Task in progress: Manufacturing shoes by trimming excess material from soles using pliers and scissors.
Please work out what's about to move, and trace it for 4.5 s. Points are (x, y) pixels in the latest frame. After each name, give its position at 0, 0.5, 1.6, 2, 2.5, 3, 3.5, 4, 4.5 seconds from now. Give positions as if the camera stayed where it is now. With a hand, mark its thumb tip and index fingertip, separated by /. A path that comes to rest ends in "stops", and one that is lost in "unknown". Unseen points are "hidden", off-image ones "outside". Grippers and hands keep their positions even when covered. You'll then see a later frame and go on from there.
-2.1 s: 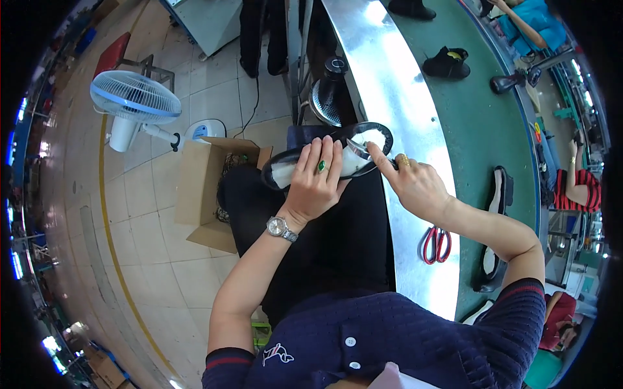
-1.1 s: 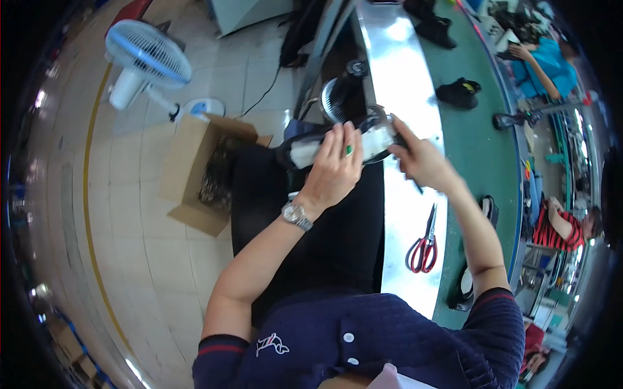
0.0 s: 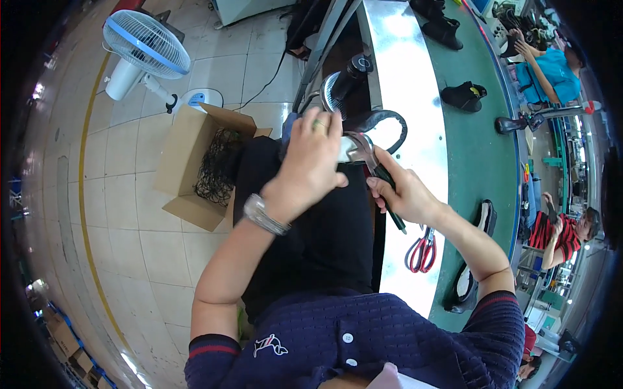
black ankle boot with white insole: (345, 142) (344, 137) (338, 139) (337, 176) (291, 192) (306, 190) (273, 191) (297, 202) (298, 203)
green-handled lasting pliers: (380, 173) (374, 142) (353, 133) (388, 174) (307, 214) (313, 217) (300, 200) (286, 180) (273, 206)
left hand: (336, 161)/(337, 118) (332, 157)/(338, 126) (312, 171)/(310, 128) (308, 203)/(275, 136) (262, 205)/(268, 206) (277, 213)/(281, 197) (260, 192)/(280, 191) (290, 199)/(284, 165) (295, 225)/(291, 181)
right hand: (370, 183)/(366, 153) (383, 152)/(379, 109) (344, 161)/(346, 113) (382, 191)/(383, 155) (325, 236)/(305, 193) (342, 235)/(304, 200) (313, 225)/(275, 196) (309, 187)/(274, 153) (303, 219)/(266, 180)

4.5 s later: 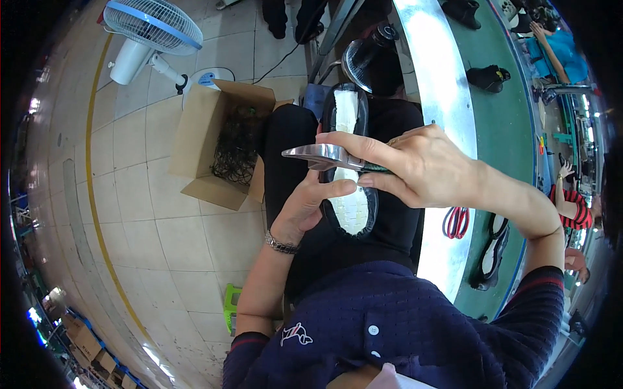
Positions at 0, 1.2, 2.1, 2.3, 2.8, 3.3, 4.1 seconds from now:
black ankle boot with white insole: (348, 165) (350, 153) (339, 163) (344, 166) (357, 158) (473, 171) (504, 181)
black ankle boot with white insole: (488, 78) (488, 78) (488, 78) (488, 78) (488, 78) (488, 78) (510, 107)
green-handled lasting pliers: (346, 159) (330, 213) (389, 162) (435, 163) (445, 173) stops
left hand: (350, 186)/(335, 144) (365, 216)/(327, 152) (355, 165)/(332, 132) (373, 182)/(341, 134) (384, 215)/(362, 132) (448, 192)/(423, 119) (389, 166)/(389, 147)
right hand: (369, 177)/(332, 134) (383, 196)/(324, 183) (398, 186)/(389, 139) (425, 179)/(438, 146) (416, 205)/(430, 166) (482, 196)/(476, 193) (490, 87)/(492, 91)

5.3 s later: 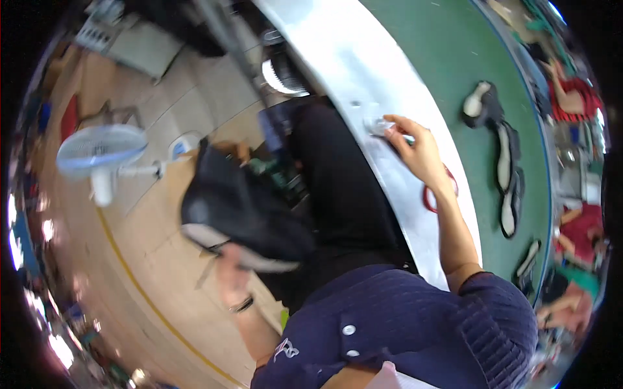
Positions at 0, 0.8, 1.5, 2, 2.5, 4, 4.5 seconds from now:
black ankle boot with white insole: (483, 105) (465, 99) (330, 112) (299, 97) (379, 70) (363, 132) (466, 61)
black ankle boot with white insole: (241, 216) (259, 208) stops
green-handled lasting pliers: (394, 136) (405, 144) stops
left hand: (229, 248)/(231, 229) (202, 194)/(184, 186) (295, 111)/(307, 103) (293, 155)/(296, 126) (379, 137)/(346, 49) (364, 156)/(375, 111) (380, 112)/(344, 62)
right hand: (386, 133)/(385, 118) (451, 101)/(476, 102) (364, 214)/(366, 136) (371, 185)/(355, 156) (408, 123)/(409, 79) (403, 179)/(424, 103) (443, 79)/(458, 71)

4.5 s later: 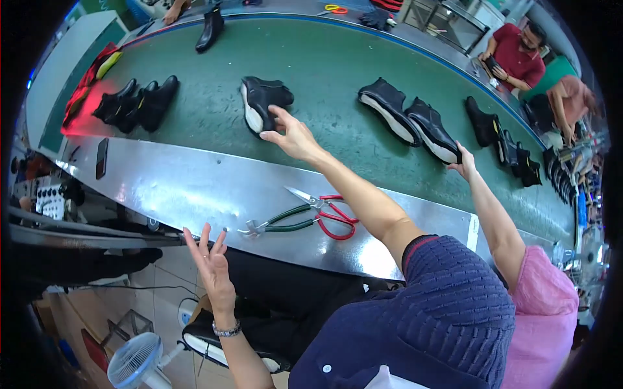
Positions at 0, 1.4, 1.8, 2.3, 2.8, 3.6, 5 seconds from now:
black ankle boot with white insole: (263, 102) (285, 105) stops
black ankle boot with white insole: (222, 345) (235, 351) (236, 344) (239, 345) (242, 337) (237, 346) (241, 342)
green-handled lasting pliers: (275, 222) (233, 325) (216, 324) (224, 325) (180, 328) (205, 325) (258, 236)
red-handled scissors: (326, 210) (326, 210) (326, 210) (326, 210) (326, 210) (326, 210) (250, 366)
left hand: (218, 257)/(186, 228) (200, 337)/(192, 321) (199, 330)/(194, 317) (204, 334)/(195, 319) (200, 327)/(196, 312) (202, 353)/(184, 327) (214, 356)/(217, 352)
right hand: (263, 138)/(274, 110) (244, 332)/(223, 310) (225, 337)/(212, 315) (237, 332)/(214, 317) (205, 333)/(171, 326) (225, 318)/(188, 317) (259, 355)/(291, 355)

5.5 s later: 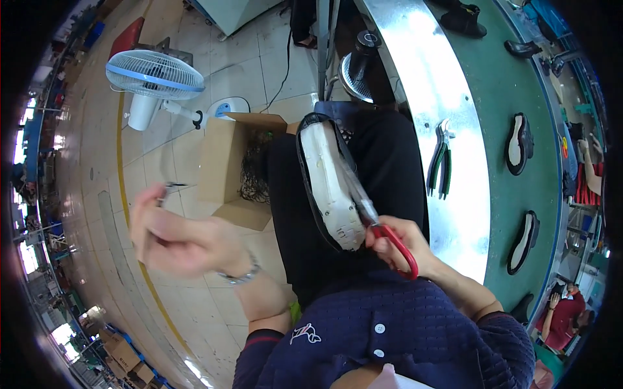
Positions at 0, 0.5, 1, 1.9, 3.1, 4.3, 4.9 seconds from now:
black ankle boot with white insole: (331, 183) (330, 184) (359, 112) (366, 117) (368, 117) (365, 113) (357, 116)
green-handled lasting pliers: (441, 158) (441, 158) (446, 156) (409, 116) (410, 89) (376, 109) (363, 110)
red-handled scissors: (375, 222) (466, 188) (468, 194) stops
left hand: (160, 205)/(160, 201) (317, 181)/(301, 146) (376, 98)/(370, 81) (372, 137)/(366, 89) (371, 125)/(371, 97) (354, 135)/(352, 103) (344, 147)/(328, 110)
right hand: (370, 244)/(374, 244) (467, 195)/(478, 186) (440, 148)/(446, 136) (409, 136)/(401, 103) (411, 100)/(402, 70) (398, 123)/(380, 81) (379, 126)/(359, 83)

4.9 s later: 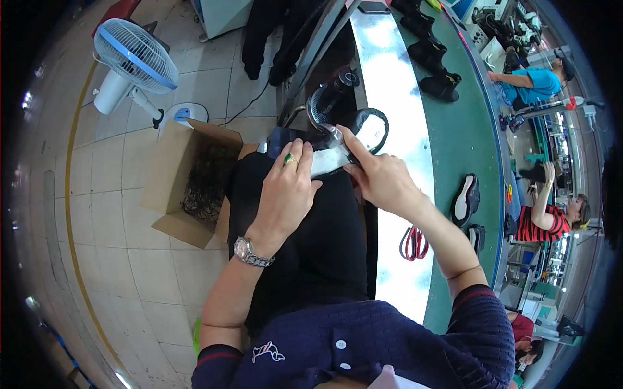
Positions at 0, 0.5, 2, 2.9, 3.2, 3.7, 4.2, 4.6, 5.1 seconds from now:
black ankle boot with white insole: (331, 154) (338, 179) (295, 209) (297, 214) (293, 214) (296, 216) (294, 217) (296, 212) (302, 211)
green-handled lasting pliers: (347, 152) (382, 140) (296, 231) (287, 165) (287, 167) (292, 191) (279, 217) (323, 233) (283, 241)
left hand: (314, 181)/(308, 143) (302, 191)/(292, 122) (314, 254)/(278, 206) (290, 204)/(283, 175) (287, 204)/(283, 175) (289, 212)/(284, 182) (292, 232)/(279, 187) (262, 222)/(280, 198) (306, 247)/(276, 198)
right hand: (352, 167)/(344, 124) (382, 167)/(383, 137) (340, 235)/(297, 217) (318, 172)/(277, 144) (317, 181)/(280, 149) (314, 204)/(284, 168) (305, 231)/(267, 194) (352, 229)/(289, 241) (332, 233)/(273, 226)

